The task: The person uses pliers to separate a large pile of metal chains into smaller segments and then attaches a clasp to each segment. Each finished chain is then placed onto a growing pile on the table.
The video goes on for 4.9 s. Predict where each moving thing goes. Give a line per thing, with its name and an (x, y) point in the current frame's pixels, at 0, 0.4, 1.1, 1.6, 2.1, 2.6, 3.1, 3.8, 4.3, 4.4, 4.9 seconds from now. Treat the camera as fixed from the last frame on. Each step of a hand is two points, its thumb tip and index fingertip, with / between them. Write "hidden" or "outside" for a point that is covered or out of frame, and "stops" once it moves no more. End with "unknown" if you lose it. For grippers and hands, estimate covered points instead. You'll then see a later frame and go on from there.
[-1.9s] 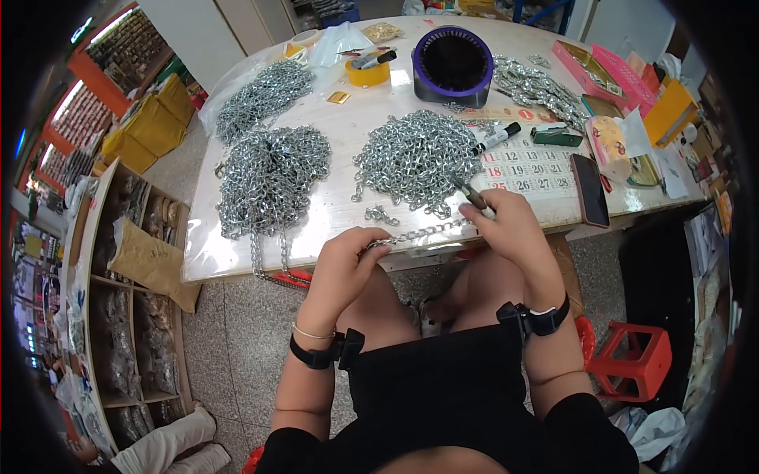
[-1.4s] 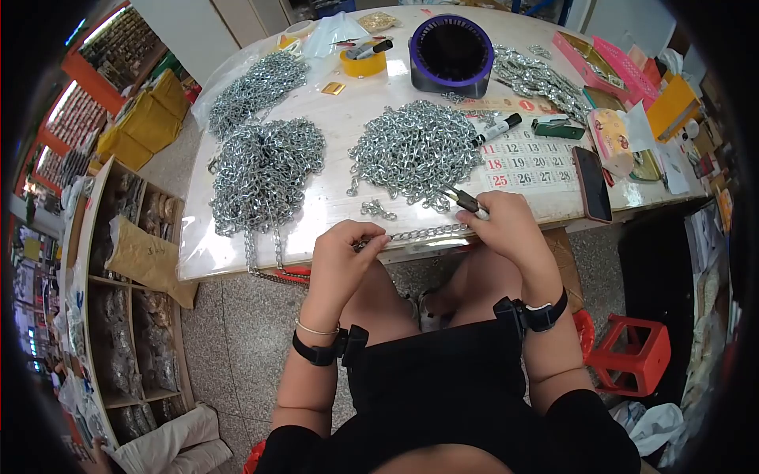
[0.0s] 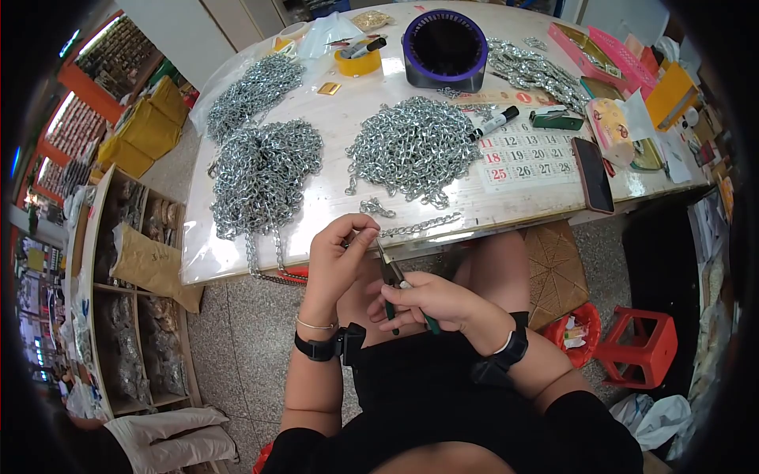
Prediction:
green-handled pliers: (395, 278) (395, 272) (395, 282) (384, 253) (446, 148) (457, 28) (458, 38) (513, 154) (443, 247) (453, 241) (426, 303)
long silver chain: (397, 231) (401, 231) (389, 233) (363, 243) (362, 231) (368, 226) (365, 232) (361, 223) (401, 265) (406, 271) (401, 300)
left hand: (372, 231)/(373, 227) (372, 235)/(373, 232) (368, 233)/(368, 232) (361, 241)/(360, 242) (370, 231)/(365, 240) (373, 232)/(367, 239) (374, 233)/(368, 241) (366, 227)/(369, 228) (402, 271)/(400, 268) (406, 278)/(404, 274) (429, 304)/(433, 289)
right hand: (384, 285)/(370, 292) (382, 277)/(371, 288) (381, 288)/(376, 297) (400, 251)/(385, 231) (433, 141)/(423, 119) (457, 37)/(457, 10) (459, 45)/(459, 14) (486, 167)/(484, 167) (409, 263)/(411, 255) (419, 265)/(417, 258) (418, 311)/(418, 264)

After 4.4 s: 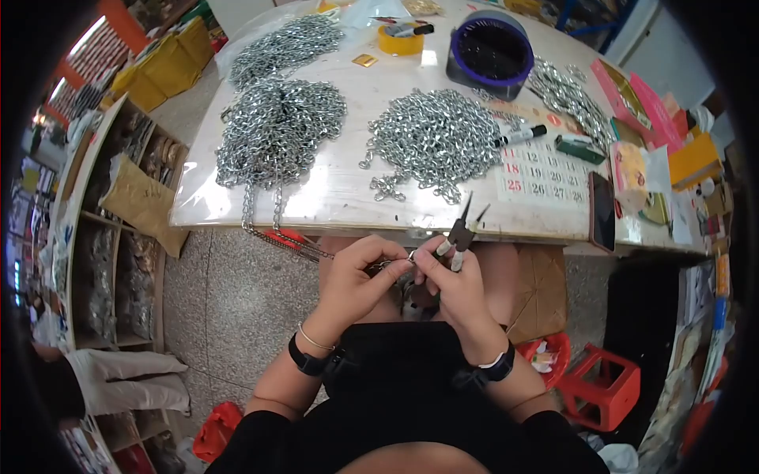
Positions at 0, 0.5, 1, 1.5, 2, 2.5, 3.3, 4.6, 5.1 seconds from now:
green-handled pliers: (459, 238) (420, 294) (460, 284) (543, 216) (495, 215) (488, 217) (523, 198) (417, 244) (415, 240)
long silver chain: (406, 257) (395, 286) (430, 283) (438, 244) (422, 228) (418, 219) (424, 216) (419, 213) (414, 206)
left hand: (404, 265)/(402, 260) (421, 296)/(429, 281) (427, 290)/(426, 278) (401, 268)/(398, 259) (376, 231)/(376, 224) (382, 217)/(378, 210) (384, 210)/(383, 207) (399, 212)/(395, 204) (390, 201)/(385, 195)
right hand: (420, 254)/(418, 247) (410, 300)/(422, 253) (428, 291)/(440, 270) (515, 222)/(519, 225) (490, 227)/(498, 222) (485, 227)/(493, 223) (500, 213)/(484, 208) (414, 245)/(387, 273) (411, 248)/(393, 272)

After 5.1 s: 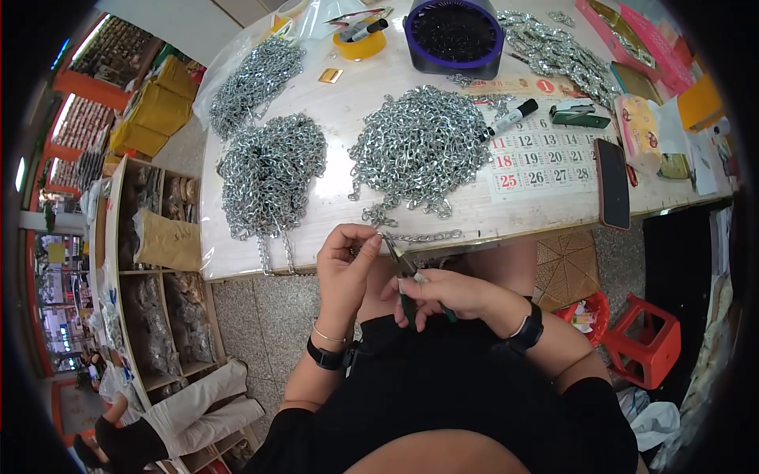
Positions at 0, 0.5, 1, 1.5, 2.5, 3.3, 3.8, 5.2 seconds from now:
green-handled pliers: (407, 270) (398, 250) (425, 226) (441, 235) (431, 243) (475, 218) (470, 215) (416, 273)
long silver chain: (401, 238) (375, 242) (390, 243) (404, 248) (399, 254) (417, 243) (415, 241) (410, 241)
left hand: (376, 239)/(371, 233) (385, 247)/(372, 237) (393, 241)/(381, 232) (400, 254)/(403, 247) (409, 261)/(402, 243) (374, 249)/(372, 243) (375, 248)/(372, 243) (378, 243)/(380, 237)
right hand: (402, 283)/(393, 301) (400, 236)/(394, 218) (410, 238)/(413, 227) (409, 249)/(411, 216) (416, 259)/(425, 246) (472, 232)/(486, 226) (468, 230)/(489, 229) (411, 290)/(401, 291)

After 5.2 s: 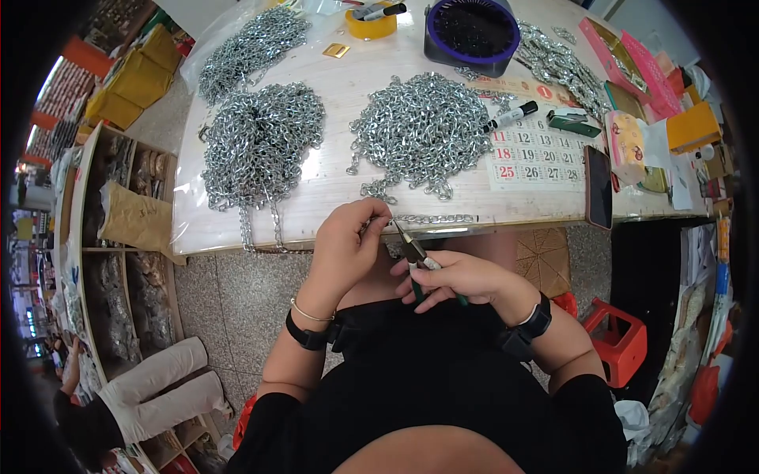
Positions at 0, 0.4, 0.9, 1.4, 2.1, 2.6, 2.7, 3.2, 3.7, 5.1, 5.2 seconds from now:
green-handled pliers: (415, 254) (413, 251) (420, 249) (431, 243) (452, 143) (456, 198) (440, 226) (418, 246) (533, 196) (507, 189) (467, 220)
long silver chain: (413, 219) (412, 220) (409, 215) (393, 220) (401, 225) (411, 221) (417, 228) (395, 244) (436, 231) (423, 221) (411, 215)
left hand: (381, 218)/(383, 213) (383, 218)/(387, 216) (391, 221)/(389, 214) (383, 217)/(382, 213) (400, 220)/(399, 225) (406, 227)/(409, 220) (410, 234)/(416, 227) (414, 253)/(427, 242) (410, 257)/(407, 240) (387, 221)/(384, 215) (392, 220)/(390, 213)
right hand: (411, 270)/(396, 273) (411, 266)/(393, 273) (417, 260)/(401, 274) (421, 266)/(408, 260) (432, 172)/(432, 157) (424, 215)/(424, 195) (417, 228)/(421, 190) (408, 262)/(414, 220) (484, 211)/(487, 216) (476, 206)/(471, 205) (458, 233)/(443, 227)

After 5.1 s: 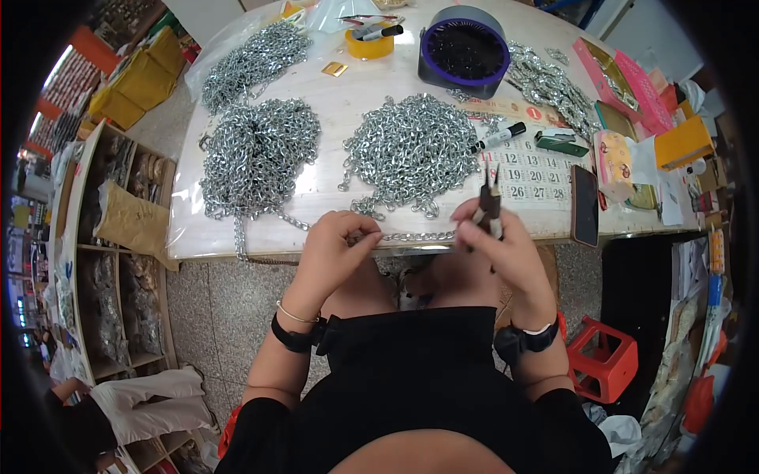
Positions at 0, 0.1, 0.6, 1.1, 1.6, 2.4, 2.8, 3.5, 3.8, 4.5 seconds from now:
green-handled pliers: (490, 207) (449, 237) (404, 259) (406, 256) (424, 240) (417, 223) (428, 231) (396, 260) (423, 245) (465, 226)
long silver chain: (409, 237) (397, 231) (405, 229) (401, 227) (399, 238) (391, 235) (390, 240) (375, 258) (389, 253) (406, 243)
left hand: (375, 237)/(372, 230) (380, 235)/(378, 228) (381, 225)/(387, 217) (380, 226)/(380, 219) (386, 234)/(388, 230) (387, 238)/(387, 238) (384, 246)/(386, 238) (394, 271)/(400, 261) (396, 260)/(395, 239) (367, 249)/(365, 240)
right hand: (459, 223)/(455, 223) (440, 249)/(427, 243) (400, 273)/(383, 276) (399, 269)/(390, 284) (409, 250)/(413, 241) (401, 239)/(403, 232) (401, 234)/(405, 209) (385, 275)/(394, 243) (403, 256)/(419, 248) (457, 233)/(473, 236)

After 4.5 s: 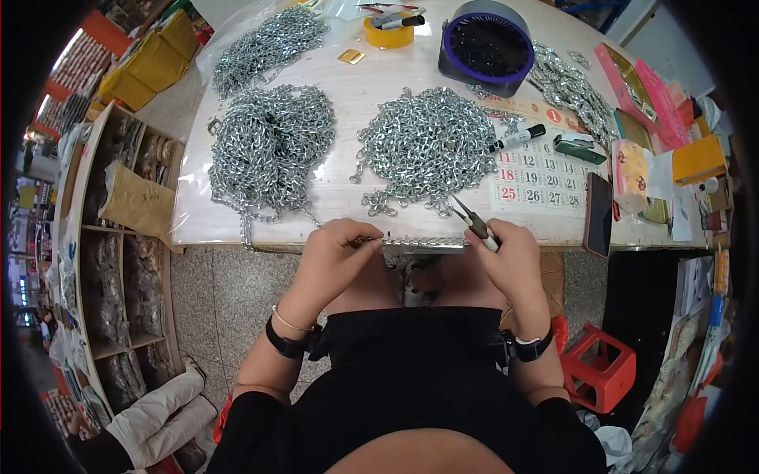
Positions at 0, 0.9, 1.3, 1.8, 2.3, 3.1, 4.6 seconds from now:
green-handled pliers: (479, 228) (522, 207) (413, 263) (412, 258) (407, 265) (456, 189) (366, 251)
long silver chain: (417, 242) (424, 236) (411, 228) (414, 227) (402, 226) (383, 235) (344, 248)
left hand: (377, 246)/(376, 236) (380, 235)/(380, 228) (388, 227)/(392, 216) (392, 225)/(394, 217) (381, 223)/(381, 221) (385, 240)/(378, 249) (365, 252)/(378, 234)
right hand: (470, 234)/(486, 238) (493, 220)/(484, 215) (407, 281)/(391, 277) (408, 270)/(389, 280) (402, 281)/(393, 288) (433, 185)/(432, 166) (354, 262)/(364, 220)

